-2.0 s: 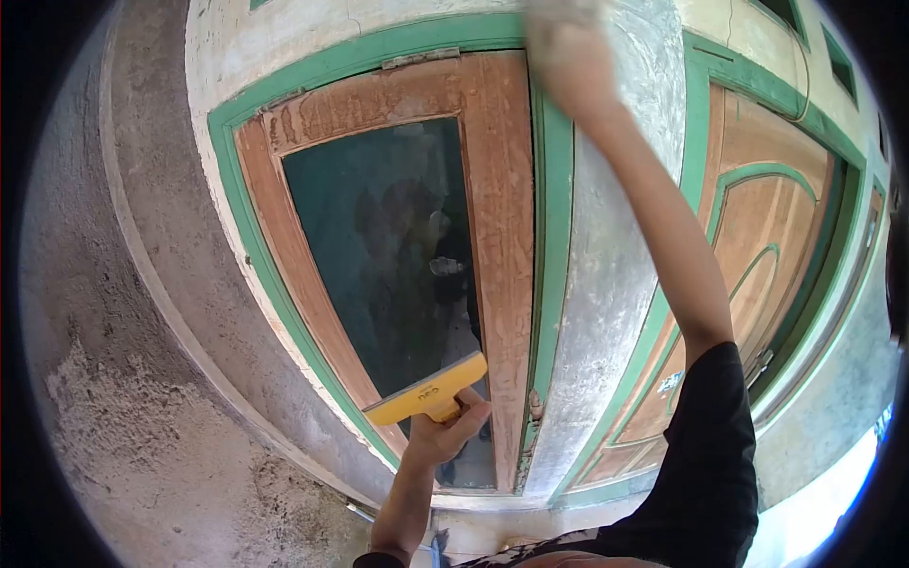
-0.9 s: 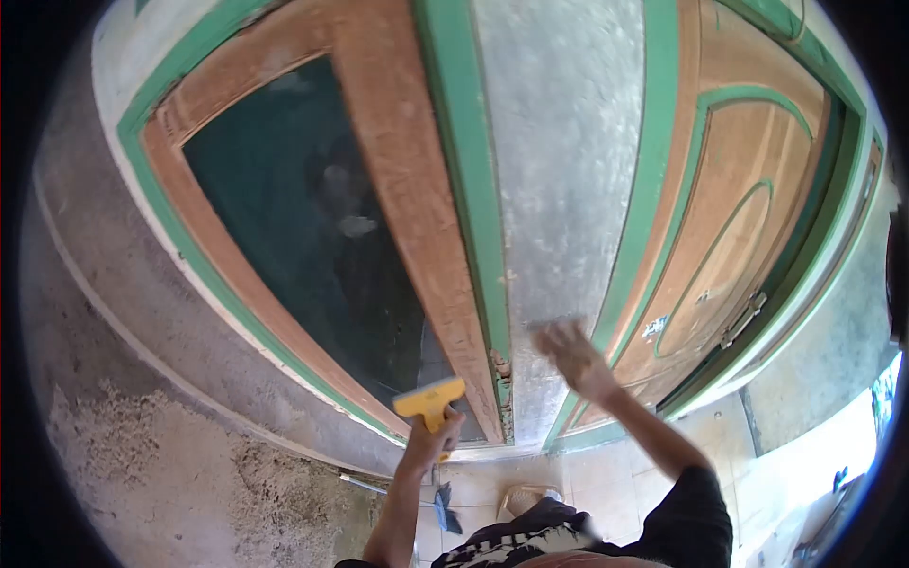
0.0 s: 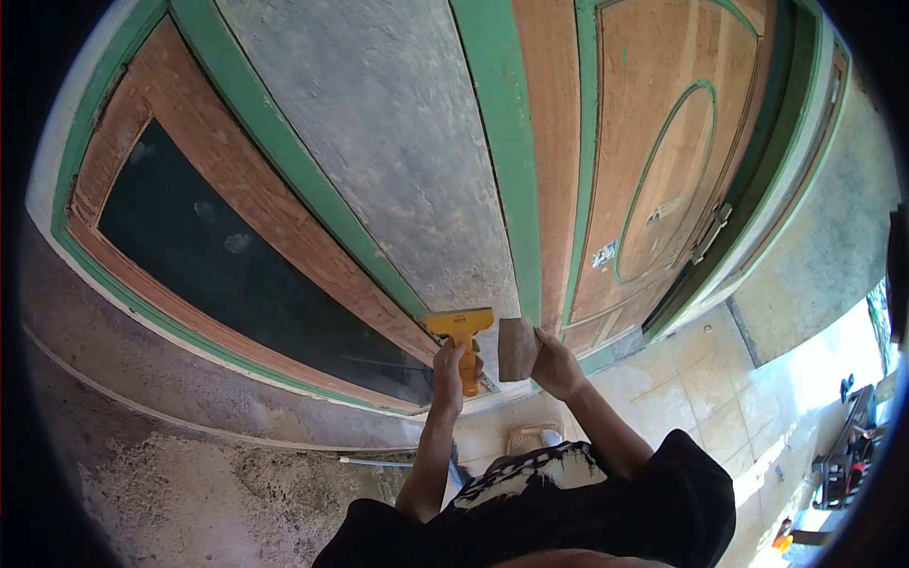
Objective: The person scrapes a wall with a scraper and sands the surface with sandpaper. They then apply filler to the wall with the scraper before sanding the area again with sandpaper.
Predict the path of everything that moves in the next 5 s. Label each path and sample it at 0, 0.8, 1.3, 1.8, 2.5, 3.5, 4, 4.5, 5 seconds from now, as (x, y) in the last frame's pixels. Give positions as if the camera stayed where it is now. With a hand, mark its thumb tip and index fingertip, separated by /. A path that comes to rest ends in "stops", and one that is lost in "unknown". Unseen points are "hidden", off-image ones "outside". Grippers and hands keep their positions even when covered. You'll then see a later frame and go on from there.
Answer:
yellow scraper: (462, 331) (513, 298) (511, 321) (505, 335) (475, 370) (471, 361) (476, 371) (491, 370) (477, 384)
brown sandpaper sheet: (516, 349) (528, 339) (523, 354) (520, 356) (502, 376) (512, 369) (514, 379) (511, 378) (507, 393)
left hand: (459, 339)/(472, 340) (508, 319)/(519, 305) (520, 341)/(512, 332) (498, 354)/(492, 339) (474, 380)/(468, 370) (476, 372)/(472, 373) (481, 382)/(478, 382) (497, 378)/(491, 380) (485, 393)/(475, 383)
right hand: (538, 329)/(513, 324) (552, 317)/(537, 316) (533, 351)/(534, 320) (513, 373)/(510, 359) (504, 392)/(499, 363) (519, 382)/(512, 353) (516, 396)/(507, 367) (513, 399)/(515, 373) (509, 409)/(501, 377)

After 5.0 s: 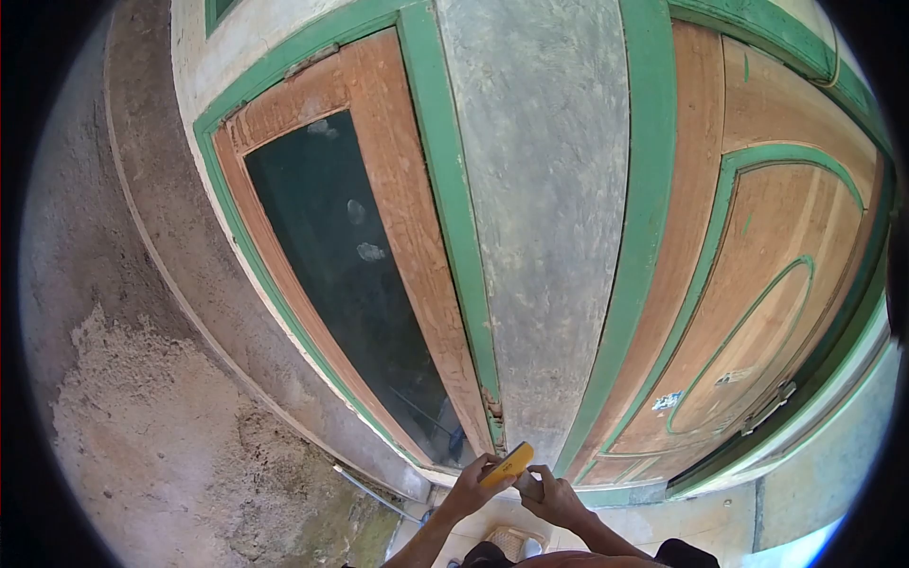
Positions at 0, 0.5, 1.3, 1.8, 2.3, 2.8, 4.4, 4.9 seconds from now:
yellow scraper: (507, 467) (463, 448) (382, 95) outside hidden hidden hidden hidden
brown sandpaper sheet: (528, 486) (489, 473) hidden hidden hidden hidden hidden hidden
left hand: (510, 478)/(505, 465) (466, 462)/(460, 438) (428, 207)/(432, 178) outside outside outside outside outside
right hand: (522, 499)/(530, 470) (486, 485)/(491, 457) (457, 170)/(449, 152) outside outside outside outside outside

